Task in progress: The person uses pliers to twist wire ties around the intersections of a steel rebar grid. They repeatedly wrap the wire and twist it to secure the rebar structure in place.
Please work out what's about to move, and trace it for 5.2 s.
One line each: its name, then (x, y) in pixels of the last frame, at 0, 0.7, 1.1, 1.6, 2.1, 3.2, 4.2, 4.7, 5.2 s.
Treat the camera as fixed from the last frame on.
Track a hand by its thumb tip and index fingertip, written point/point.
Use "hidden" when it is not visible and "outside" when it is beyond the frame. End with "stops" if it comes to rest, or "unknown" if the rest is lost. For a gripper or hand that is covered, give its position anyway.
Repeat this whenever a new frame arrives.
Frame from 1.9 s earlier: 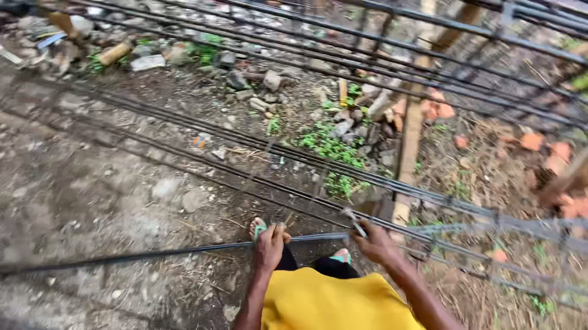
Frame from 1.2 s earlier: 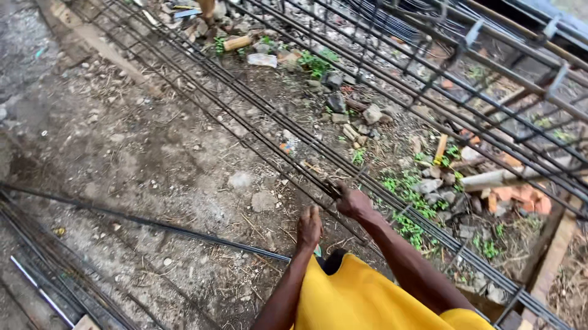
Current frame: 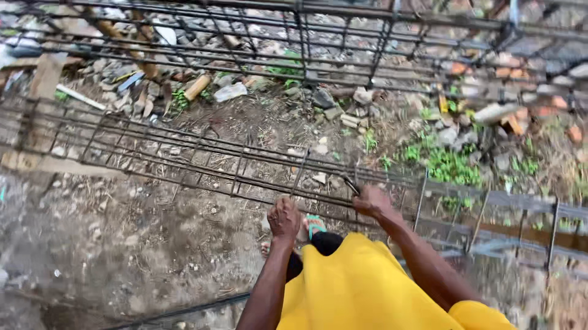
red-handled pliers: (352, 187) (418, 195) (423, 198) (350, 186) (360, 185) (232, 165) (213, 141) (191, 124) (211, 132)
rectangular steel stirrup: (421, 200) (416, 206) (422, 209) (407, 211) stops
rectangular steel stirrup: (356, 194) (353, 194) (353, 194) (351, 192) (362, 195) (294, 181) stops
rectangular steel stirrup: (299, 176) (299, 175) (295, 173) (294, 175) (293, 174) (244, 163) (231, 171) stops
rectangular steel stirrup: (239, 171) (239, 171) (239, 171) (239, 171) (239, 171) (194, 159) (192, 161) (194, 162) (196, 156)
left hand: (298, 207)/(288, 197) (291, 199)/(289, 207) (288, 195)/(287, 206) (288, 198)/(285, 205) (288, 202)/(283, 200) (185, 186)/(187, 190) (184, 192)/(188, 186) (188, 192)/(190, 188) (189, 188)/(194, 188)
right hand: (352, 204)/(356, 204) (412, 207)/(421, 210) (421, 213)/(424, 216) (347, 204)/(351, 202) (355, 205)/(360, 206) (226, 176)/(235, 178) (198, 147)/(209, 156) (188, 131)/(188, 133) (217, 143)/(216, 142)

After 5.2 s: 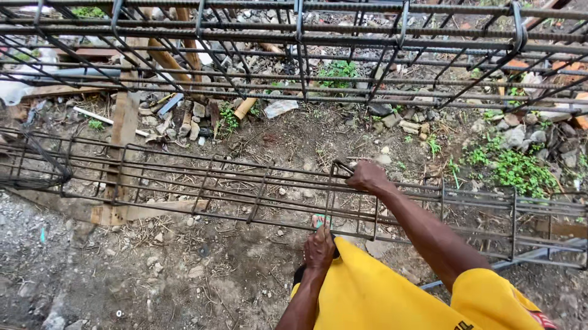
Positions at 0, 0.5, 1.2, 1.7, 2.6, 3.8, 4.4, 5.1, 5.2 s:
red-handled pliers: (346, 169) (345, 166) (317, 167) (265, 180) (265, 179) (376, 221) (373, 213) (376, 212) (375, 209)
rectangular steel stirrup: (377, 209) (377, 209) (377, 209) (377, 209) (377, 209) (374, 201) (370, 196) (364, 193) (364, 191)
rectangular steel stirrup: (260, 192) (260, 192) (267, 190) (287, 195) (280, 192) (266, 191) stops
left hand: (326, 230)/(326, 229) (325, 228)/(324, 230) (248, 221)/(246, 215) (259, 221)/(258, 220) (214, 232)/(224, 224) (203, 201)/(197, 204) (199, 198)/(193, 199) (209, 206)/(196, 201) (195, 214)/(204, 198)
right hand: (353, 180)/(357, 180) (351, 177)/(357, 178) (308, 180)/(315, 182) (258, 192)/(264, 195) (264, 187)/(267, 193) (369, 223)/(377, 221) (369, 217)/(372, 206) (359, 213)/(360, 214) (360, 210)/(362, 208)

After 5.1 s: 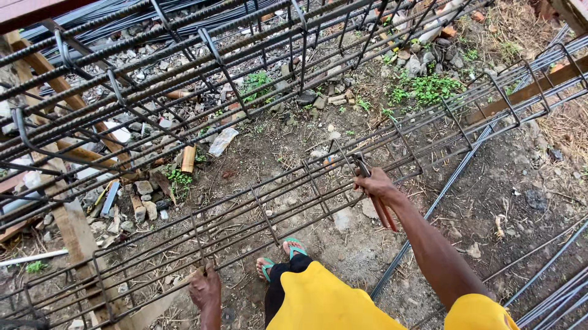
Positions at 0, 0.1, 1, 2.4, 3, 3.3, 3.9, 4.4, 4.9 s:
red-handled pliers: (366, 172) (364, 170) (368, 179) (352, 206) (264, 225) (249, 233) (229, 238) (318, 197) (288, 203)
rectangular steel stirrup: (347, 163) (346, 162) (356, 164) (355, 173) stops
rectangular steel stirrup: (316, 188) (316, 188) (316, 188) (316, 188) (316, 188) (316, 188) (316, 188) (315, 187) (289, 200)
rectangular steel stirrup: (265, 215) (265, 215) (265, 215) (265, 215) (262, 207) (246, 216) (225, 224) (225, 233) (225, 233)
rectangular steel stirrup: (199, 242) (199, 242) (197, 241) (177, 255) (175, 252) (172, 254) (177, 249) (170, 258) (170, 258)
left hand: (216, 266)/(200, 270) (207, 283)/(206, 262) (206, 264)/(210, 275) (189, 280)/(189, 278) (184, 276)/(190, 278) (181, 281)/(186, 281) (185, 275)/(191, 276) (172, 315)/(163, 301) outside/(213, 326)
right hand: (353, 181)/(355, 181) (353, 178)/(353, 176) (368, 187)/(365, 174) (343, 212)/(347, 204) (261, 237)/(273, 233) (250, 246)/(255, 245) (232, 249)/(239, 245) (323, 212)/(325, 205) (294, 210)/(297, 214)

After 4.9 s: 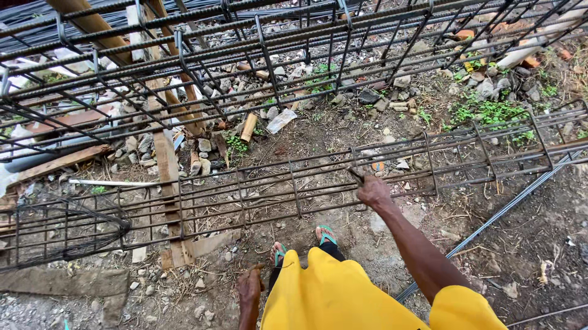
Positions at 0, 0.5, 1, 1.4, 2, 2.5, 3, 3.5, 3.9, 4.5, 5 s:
red-handled pliers: (356, 176) (359, 177) (398, 165) (427, 166) (405, 167) (425, 167) (300, 224) (253, 252) (275, 257) (290, 254) (235, 269)
thin tie wire: hidden hidden hidden hidden hidden hidden (257, 240) (231, 255) (247, 268) (230, 262) (218, 258)
rectangular steel stirrup: (430, 164) (430, 164) (430, 164) (430, 158) (407, 161) (425, 165) (415, 171) (415, 171) (415, 171) hidden hidden
left hand: (254, 272)/(265, 266) (246, 287)/(253, 279) (248, 288)/(255, 281) (258, 290)/(263, 286) (258, 296)/(264, 292) (248, 293)/(257, 288) (252, 253)/(253, 239) (225, 266)/(223, 254) (241, 288)/(235, 269) (168, 204)/(168, 197) (175, 178)/(182, 175)
right hand: (361, 183)/(362, 188) (362, 182)/(363, 181) (398, 168)/(404, 172) (432, 179)/(433, 176) (411, 180)/(410, 178) (426, 173)/(424, 172) (296, 230)/(291, 227) (233, 259)/(237, 265) (271, 264)/(275, 267) (278, 259)/(278, 259) (221, 267)/(225, 263)

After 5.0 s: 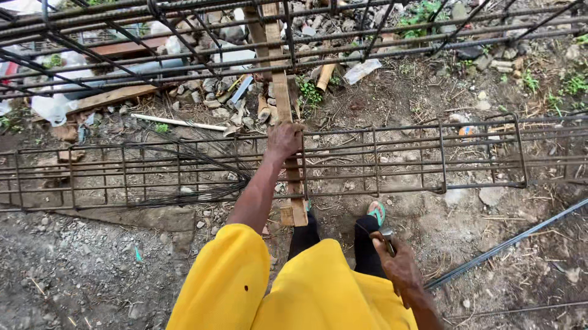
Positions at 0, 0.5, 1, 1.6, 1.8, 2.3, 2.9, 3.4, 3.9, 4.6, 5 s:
red-handled pliers: (390, 246) (359, 238) (338, 225) (331, 217) (329, 217) (327, 213) (319, 208) (321, 210) (320, 205) stops
thin tie wire: (366, 231) (348, 222) (318, 210) (308, 200) (307, 200) (306, 199) (303, 197) (305, 195) (302, 193) (303, 198) (304, 198)
left hand: (298, 132)/(303, 129) (305, 145)/(302, 127) (299, 201)/(301, 197) (300, 200)/(299, 188) (300, 200)/(298, 186) (302, 199)/(300, 184) (299, 195)/(297, 190) (296, 192)/(299, 184) (297, 192)/(299, 189) (296, 195)/(295, 192) (296, 196)/(295, 195)
right hand: (376, 242)/(372, 236) (345, 234)/(344, 228) (327, 216)/(326, 216) (322, 207)/(323, 208) (316, 206)/(317, 208) (316, 205)/(316, 201) (310, 203)/(311, 208) (306, 198)/(309, 203) (299, 195)/(306, 202) (305, 200)/(310, 201) (310, 203)/(312, 205)

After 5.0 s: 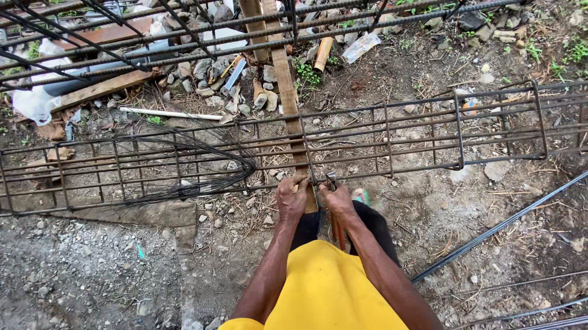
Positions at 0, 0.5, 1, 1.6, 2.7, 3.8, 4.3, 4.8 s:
red-handled pliers: (332, 186) (331, 183) (332, 183) (325, 181) (333, 190) (339, 234) (352, 221) (351, 210)
left hand: (305, 181)/(304, 180) (318, 188)/(311, 172) (301, 195)/(307, 166) (308, 182)/(301, 186) (314, 179)/(308, 183) (310, 184)/(304, 187) (321, 199)/(321, 213) (317, 204)/(315, 214)
right hand: (320, 188)/(321, 189) (318, 187)/(320, 185) (306, 185)/(317, 187) (322, 196)/(320, 189) (318, 188)/(323, 195) (338, 185)/(338, 203) (342, 224)/(346, 224) (352, 227)/(346, 200)

